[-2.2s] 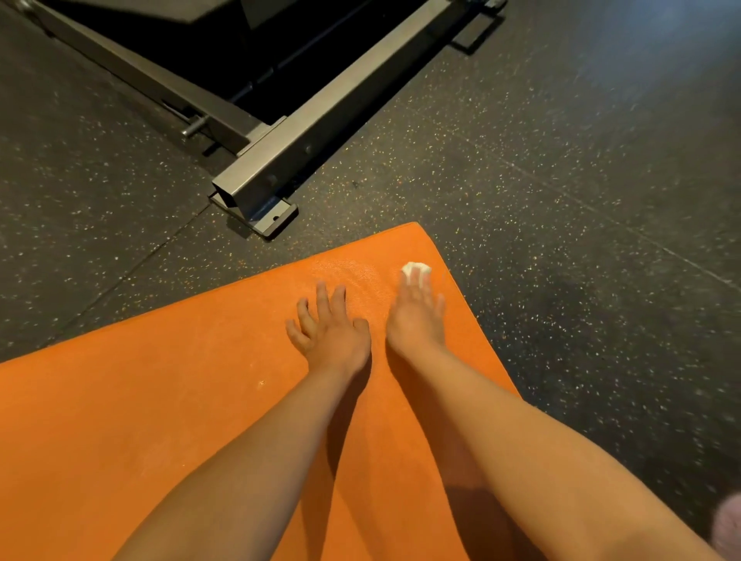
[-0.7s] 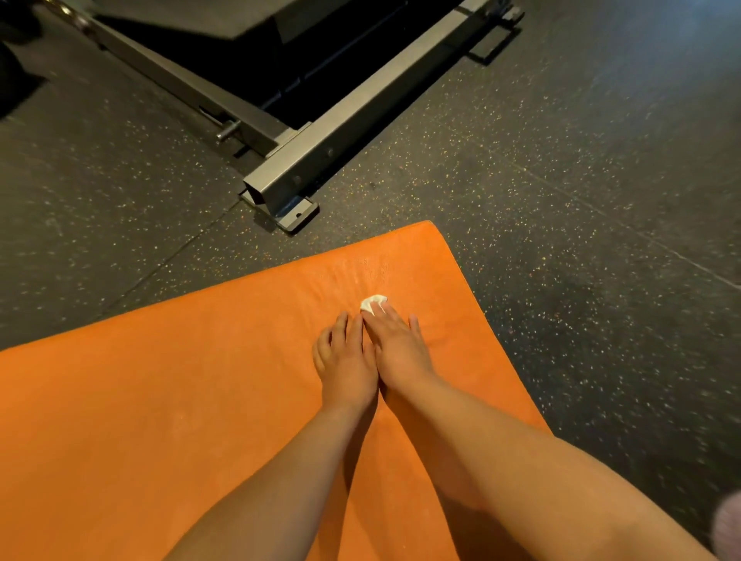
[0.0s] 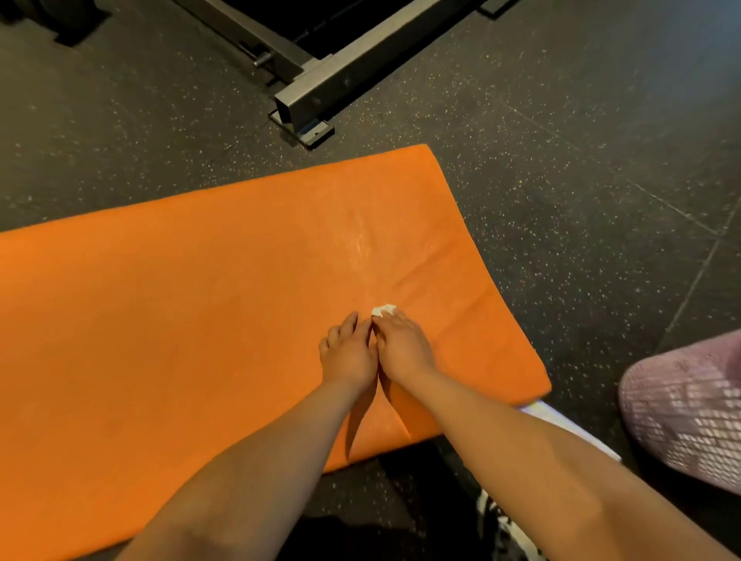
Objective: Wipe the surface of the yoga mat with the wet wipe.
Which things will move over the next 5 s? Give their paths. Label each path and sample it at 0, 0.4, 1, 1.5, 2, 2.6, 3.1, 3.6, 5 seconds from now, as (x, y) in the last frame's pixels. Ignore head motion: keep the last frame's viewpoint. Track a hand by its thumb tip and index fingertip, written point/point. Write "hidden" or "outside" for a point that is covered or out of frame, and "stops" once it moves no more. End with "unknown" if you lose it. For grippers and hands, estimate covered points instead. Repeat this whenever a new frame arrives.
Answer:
orange yoga mat: (174, 335) (174, 335) (156, 331) (166, 333) (154, 328) outside outside outside (209, 325)
white wet wipe: (383, 310) (390, 392) (381, 424) (364, 414) (348, 383) hidden hidden outside (441, 333)
left hand: (374, 336)/(368, 317) (380, 429)/(374, 396) (356, 456)/(361, 427) (354, 469)/(342, 432) (318, 410)/(325, 401) unknown
right hand: (382, 331)/(374, 310) (390, 417)/(383, 389) (378, 463)/(371, 423) (368, 459)/(354, 422) (346, 417)/(333, 392) unknown

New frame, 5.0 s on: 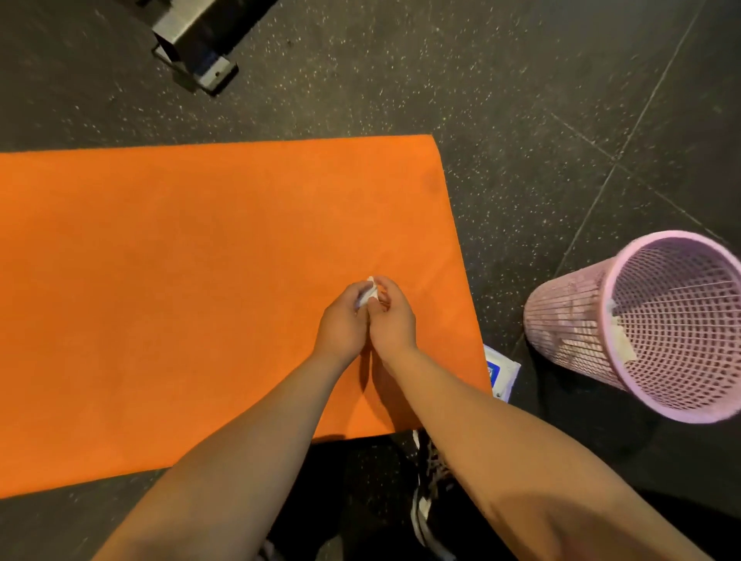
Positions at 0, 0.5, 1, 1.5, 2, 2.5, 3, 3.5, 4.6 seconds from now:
orange yoga mat: (168, 301) (168, 301) (168, 301) (168, 301) (117, 327) (125, 380) (196, 368) (196, 368) (307, 311)
white wet wipe: (368, 293) (323, 323) (308, 391) (310, 400) (300, 400) (349, 403) (416, 356) (476, 326) (498, 333)
left hand: (364, 302)/(368, 282) (322, 328)/(318, 312) (307, 412)/(299, 388) (295, 438)/(291, 408) (286, 423)/(283, 421) (345, 421)/(340, 427) (399, 383)/(397, 357) (464, 337)/(471, 325) (495, 345)/(497, 326)
right hand: (375, 303)/(371, 282) (329, 330)/(324, 311) (310, 398)/(305, 385) (299, 441)/(296, 402) (297, 423)/(291, 405) (355, 416)/(344, 409) (411, 376)/(411, 350) (476, 334)/(480, 311) (507, 339)/(525, 316)

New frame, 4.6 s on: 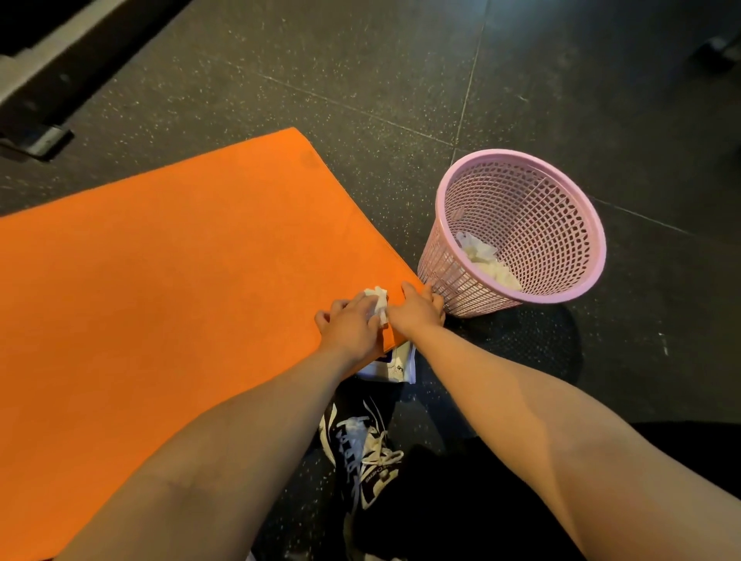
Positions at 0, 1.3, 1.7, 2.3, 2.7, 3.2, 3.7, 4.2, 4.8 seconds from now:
orange yoga mat: (127, 318) (88, 352) (83, 370) (81, 367) (82, 365) (82, 365) (64, 374) (64, 374) (51, 381)
white wet wipe: (376, 302) (354, 297) (373, 335) (358, 337) (363, 349) (359, 349) (351, 354) (375, 348) (359, 363)
left hand: (375, 313)/(376, 297) (349, 308)/(354, 290) (365, 350)/(369, 329) (359, 355)/(362, 335) (360, 368)/(367, 342) (354, 383)/(364, 352) (332, 387)/(336, 365) (343, 404)/(338, 364) (337, 395)/(334, 395)
right hand: (389, 306)/(404, 283) (372, 332)/(366, 300) (385, 358)/(377, 328) (390, 369)/(383, 339) (390, 376)/(395, 347) (391, 380)/(394, 353) (349, 380)/(340, 357) (382, 377)/(375, 348) (352, 387)/(352, 365)

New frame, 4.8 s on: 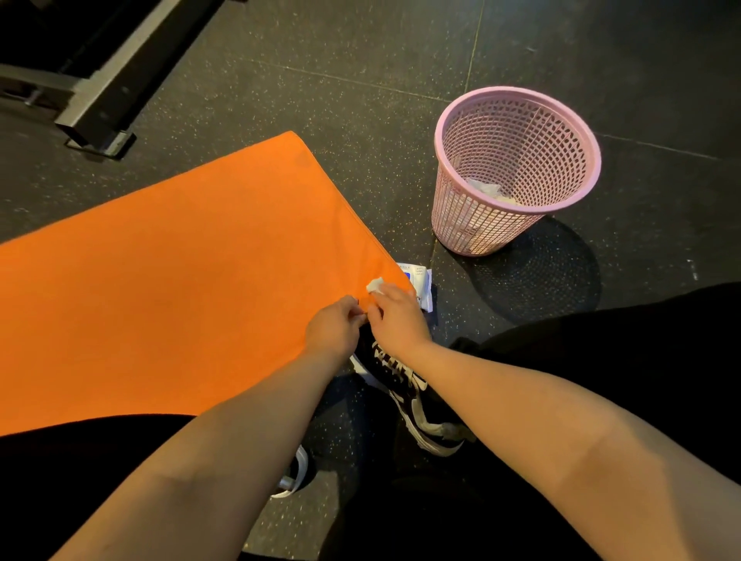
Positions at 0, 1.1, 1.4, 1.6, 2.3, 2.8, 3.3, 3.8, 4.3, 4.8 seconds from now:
orange yoga mat: (145, 301) (129, 305) stops
white wet wipe: (376, 286) (387, 284) (362, 300) (395, 276) (369, 273) (376, 262) (368, 277) (358, 297) (341, 290) (332, 275)
left hand: (359, 313)/(358, 314) (357, 324)/(356, 302) (355, 319)/(357, 300) (352, 322)/(351, 298) (354, 308)/(353, 286) (349, 307)/(349, 288) (344, 313)/(344, 288) (340, 317)/(336, 294) (337, 316)/(335, 288) (327, 300)/(325, 276)
right hand: (371, 303)/(371, 290) (387, 310)/(389, 285) (369, 321)/(363, 302) (398, 301)/(398, 278) (378, 296)/(373, 270) (380, 283)/(382, 262) (370, 299)/(367, 280) (366, 318)/(359, 297) (347, 312)/(340, 290) (339, 294)/(330, 273)

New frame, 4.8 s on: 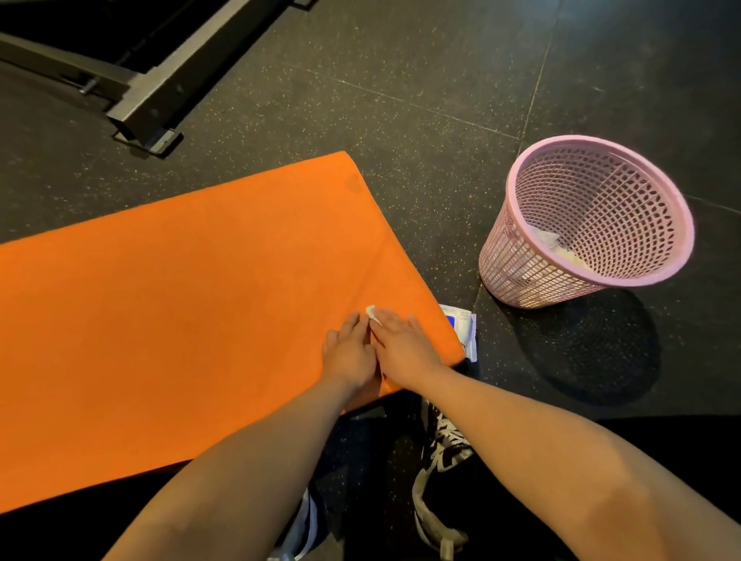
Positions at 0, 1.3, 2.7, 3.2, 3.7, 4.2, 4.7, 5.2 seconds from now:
white wet wipe: (373, 313) (384, 347) (419, 276) (392, 270) (360, 269) (362, 276) (384, 278) (390, 273)
left hand: (365, 341)/(364, 312) (378, 372)/(376, 343) (365, 331)/(363, 305) (358, 312)/(359, 295) (349, 291)/(346, 274) (355, 299)/(350, 281) (357, 315)/(352, 294) (356, 313)/(353, 290)
right hand: (379, 337)/(370, 310) (391, 372)/(385, 342) (418, 301)/(422, 273) (390, 292)/(391, 265) (365, 288)/(359, 264) (370, 294)/(362, 270) (389, 300)/(383, 274) (388, 297)/(389, 269)

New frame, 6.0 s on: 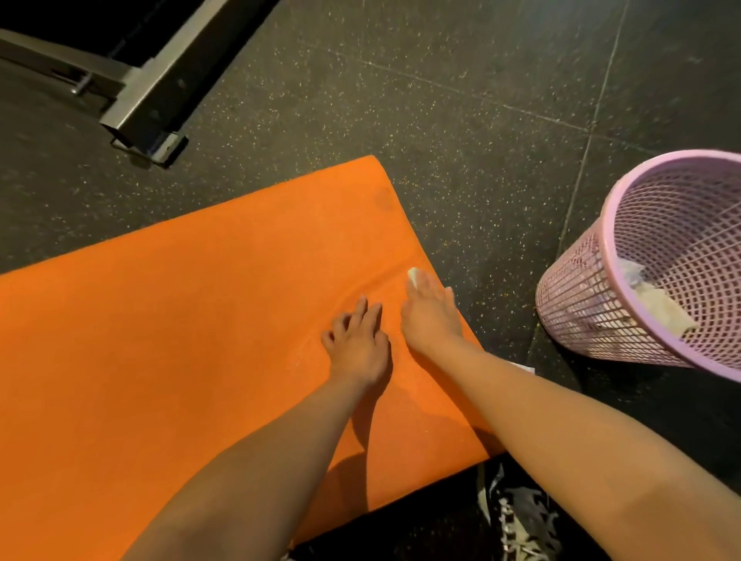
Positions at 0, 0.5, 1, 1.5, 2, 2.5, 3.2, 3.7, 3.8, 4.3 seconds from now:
white wet wipe: (413, 276) (385, 292) (392, 261) (411, 244) (395, 232) (357, 226) (351, 186) (346, 162) (354, 157) (343, 225)
left hand: (379, 328)/(378, 304) (375, 323)/(375, 299) (366, 292)/(360, 270) (366, 291)/(360, 269) (351, 266)/(343, 246) (347, 245)/(339, 225) (334, 209)/(324, 190) (330, 205)/(321, 185) (330, 204)/(321, 184) (339, 256)/(332, 237)
right hand: (411, 300)/(412, 271) (384, 319)/(381, 289) (392, 283)/(391, 255) (405, 268)/(411, 238) (389, 252)/(394, 225) (356, 246)/(353, 222) (350, 205)/(351, 181) (351, 182)/(348, 155) (352, 177)/(353, 152) (347, 250)/(340, 220)

